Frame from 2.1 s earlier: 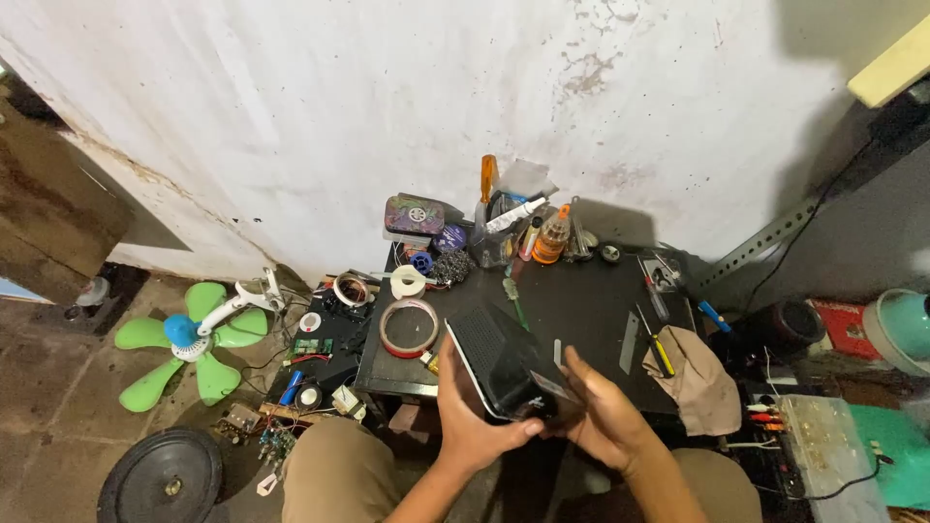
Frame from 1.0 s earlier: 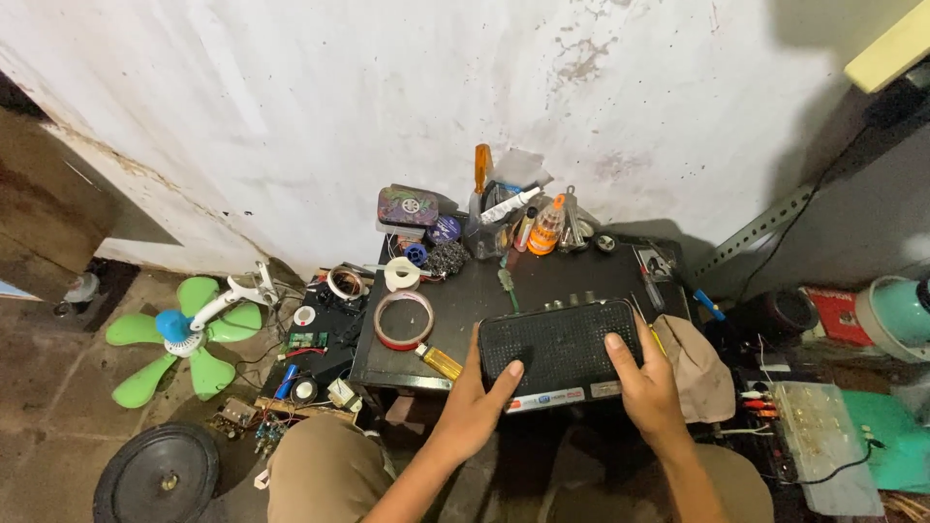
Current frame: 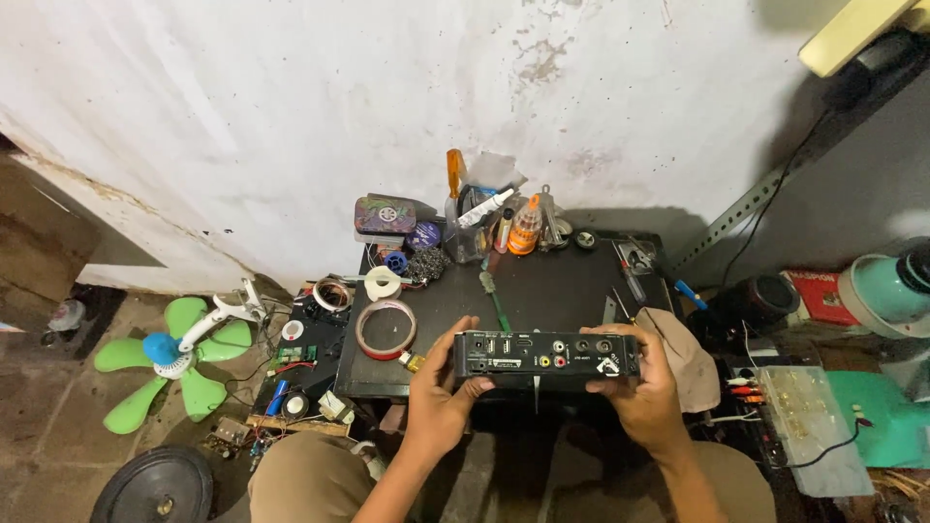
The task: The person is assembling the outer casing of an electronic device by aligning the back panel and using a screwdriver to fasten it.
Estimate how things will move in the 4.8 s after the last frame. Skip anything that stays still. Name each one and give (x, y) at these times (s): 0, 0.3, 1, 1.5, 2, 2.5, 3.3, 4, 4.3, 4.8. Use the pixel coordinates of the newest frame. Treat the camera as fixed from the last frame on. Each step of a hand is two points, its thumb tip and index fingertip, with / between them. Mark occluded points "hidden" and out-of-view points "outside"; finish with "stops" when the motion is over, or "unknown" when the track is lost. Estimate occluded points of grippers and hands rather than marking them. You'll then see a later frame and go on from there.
black set-top box: (545, 359) (548, 359) (539, 352) (547, 349) (572, 418) (554, 426) (522, 380) (506, 313) (506, 295) (504, 308)
left hand: (491, 376)/(468, 321) (491, 378)/(481, 331) (478, 368)/(465, 314) (487, 369)/(476, 327) (480, 366)/(558, 384) (507, 380)/(566, 390) (468, 356)/(521, 339) (459, 303)/(473, 287) (465, 289)/(477, 276) (470, 290)/(478, 277)
right hand: (588, 383)/(606, 331) (592, 382)/(606, 332) (583, 376)/(604, 324) (591, 359)/(624, 303) (605, 358)/(602, 324) (570, 364)/(555, 332) (527, 368)/(558, 313) (508, 330)/(528, 272) (514, 305)/(524, 257) (518, 314)/(521, 272)

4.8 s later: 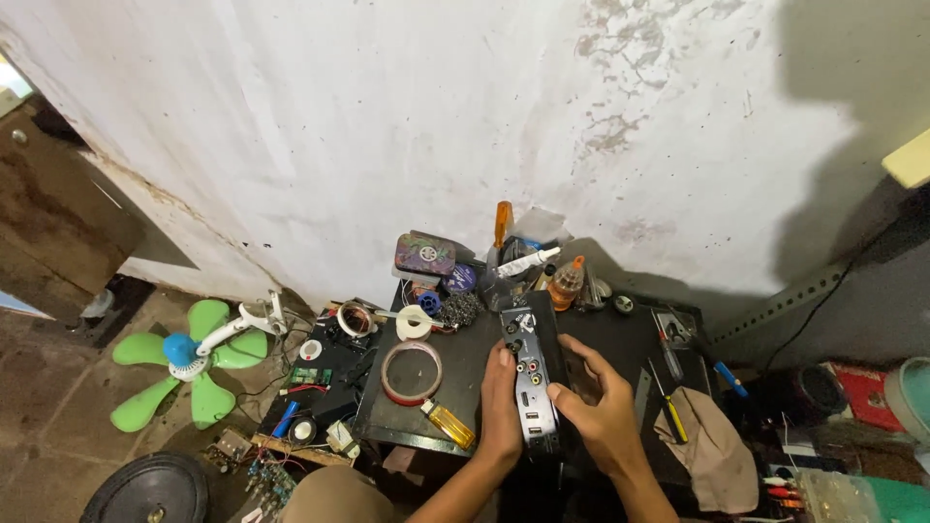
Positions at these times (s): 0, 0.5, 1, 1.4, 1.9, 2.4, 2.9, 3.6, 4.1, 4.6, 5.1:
black set-top box: (536, 375) (541, 381) (555, 390) (544, 393) (535, 382) (528, 380) (521, 373) (520, 371) (525, 378) (525, 381) (516, 385)
left hand: (504, 352)/(510, 334) (514, 358)/(537, 343) (537, 369)/(546, 352) (512, 362)/(538, 365) (489, 353)/(525, 350) (477, 352)/(506, 341) (469, 348)/(520, 345) (468, 348)/(513, 336) (488, 354)/(525, 351) (506, 359)/(506, 336) (509, 361)/(503, 323)
right hand: (552, 386)/(558, 339) (552, 376)/(561, 329) (568, 369)/(574, 332) (565, 362)/(577, 328) (562, 376)/(551, 387) (562, 366)/(552, 385) (553, 384)/(555, 363) (561, 395)/(557, 399) (556, 403)/(551, 380) (535, 426)/(551, 365) (548, 435)/(543, 383)

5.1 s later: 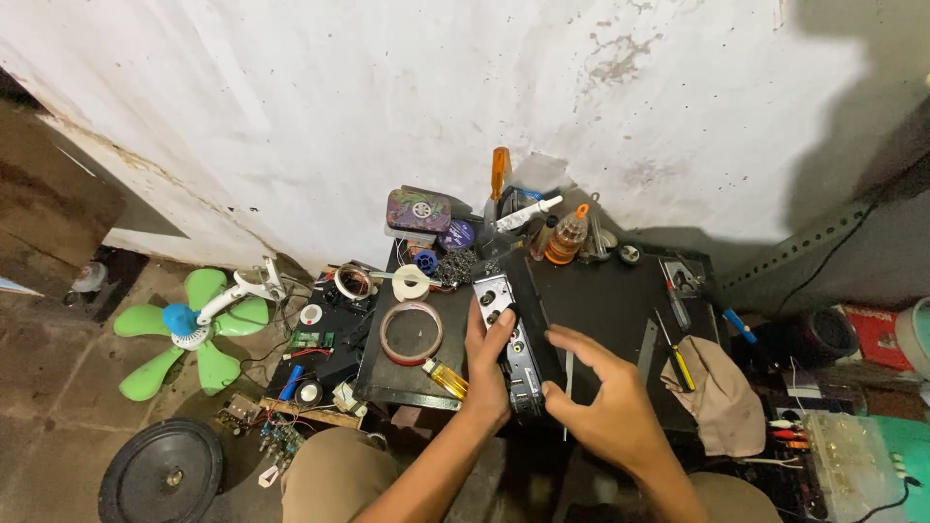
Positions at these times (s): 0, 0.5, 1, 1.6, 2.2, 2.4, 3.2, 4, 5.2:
black set-top box: (517, 338) (518, 342) (518, 342) (526, 342) (532, 349) (530, 349) (529, 347) (526, 351) (541, 354)
left hand: (510, 314)/(502, 276) (518, 317)/(490, 271) (495, 312)/(473, 292) (504, 319)/(499, 298) (511, 319)/(533, 299) (509, 319)/(530, 305) (508, 315)/(525, 297) (506, 318)/(526, 306) (513, 313)/(512, 306)
right hand: (553, 387)/(546, 335) (554, 390)/(547, 334) (558, 364)/(555, 323) (553, 353)/(560, 316) (542, 353)/(566, 298) (539, 354)/(569, 298) (536, 354)/(567, 300) (553, 334)/(558, 303) (566, 338)/(572, 337)

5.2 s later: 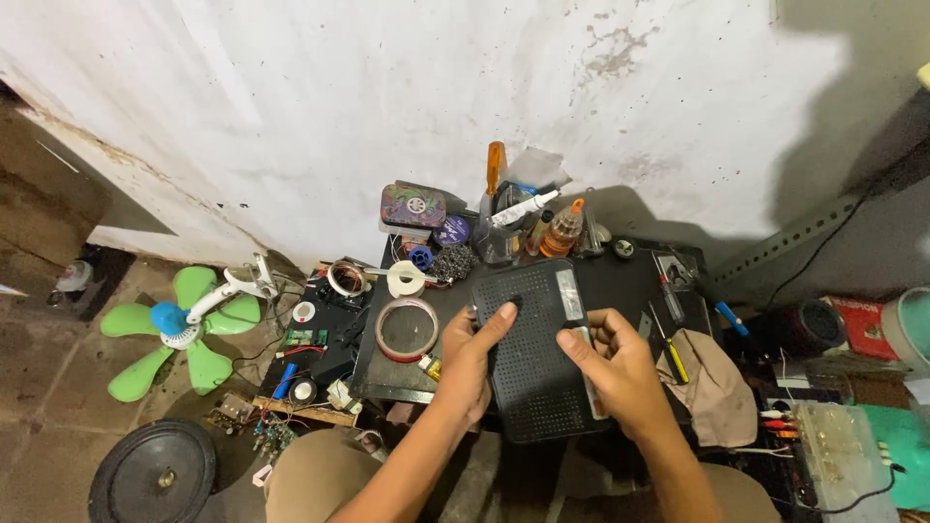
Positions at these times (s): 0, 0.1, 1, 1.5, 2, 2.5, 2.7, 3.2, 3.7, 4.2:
black set-top box: (539, 350) (531, 345) (511, 329) (586, 381) (561, 340) (558, 336) (558, 335) (546, 325) (555, 302) (554, 301)
left hand: (511, 310)/(509, 303) (499, 302)/(502, 301) (467, 294)/(477, 296) (547, 361)/(535, 326) (472, 307)/(504, 311) (484, 368)/(526, 318) (500, 367)/(522, 317) (506, 343)/(497, 300) (520, 329)/(487, 296) (514, 320)/(489, 293)
right hand: (564, 334)/(569, 333) (561, 347)/(559, 325) (557, 367)/(560, 338) (622, 320)/(607, 326) (612, 311)/(594, 301) (608, 310)/(595, 291) (619, 292)/(592, 288) (591, 338)/(594, 297) (610, 300)/(606, 311) (609, 299)/(605, 308)

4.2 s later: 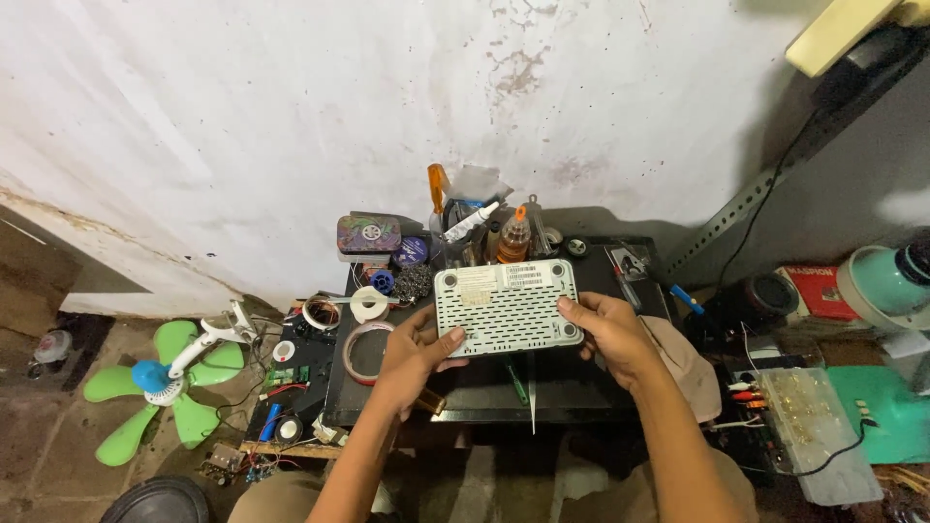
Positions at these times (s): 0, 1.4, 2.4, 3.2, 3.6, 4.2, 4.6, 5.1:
black set-top box: (507, 307) (475, 314) (499, 341) (502, 337) stops
small round magnetic screw holder: (575, 247) (575, 247) (575, 247) (575, 247) (575, 247) (574, 257) (577, 281) (575, 281)
green toothbrush: (516, 379) (534, 332) (569, 293) stops
left hand: (466, 329)/(447, 307) (445, 331)/(433, 301) (474, 363)/(463, 319) (477, 364)/(473, 326) (467, 363)/(473, 321) stops
right hand: (556, 298)/(558, 307) (532, 355)/(548, 344) (537, 350)/(537, 308) (614, 257)/(609, 254) (592, 242)/(587, 238) (583, 255)/(582, 253) (596, 276)/(593, 280) (585, 279)/(583, 293)

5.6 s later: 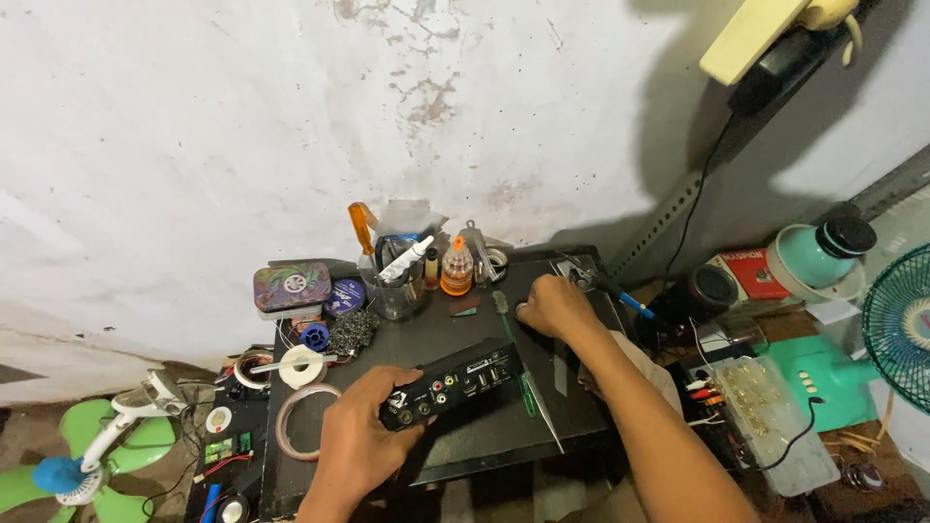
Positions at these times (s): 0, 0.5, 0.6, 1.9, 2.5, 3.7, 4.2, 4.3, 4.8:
right hand: (528, 311)/(547, 311) (528, 300)/(525, 307) (524, 299)/(522, 306) (498, 358)/(492, 358) (499, 352)/(499, 357) (523, 337)/(515, 291) (516, 329)/(524, 293) (515, 330)/(525, 294) (515, 339)/(535, 307)

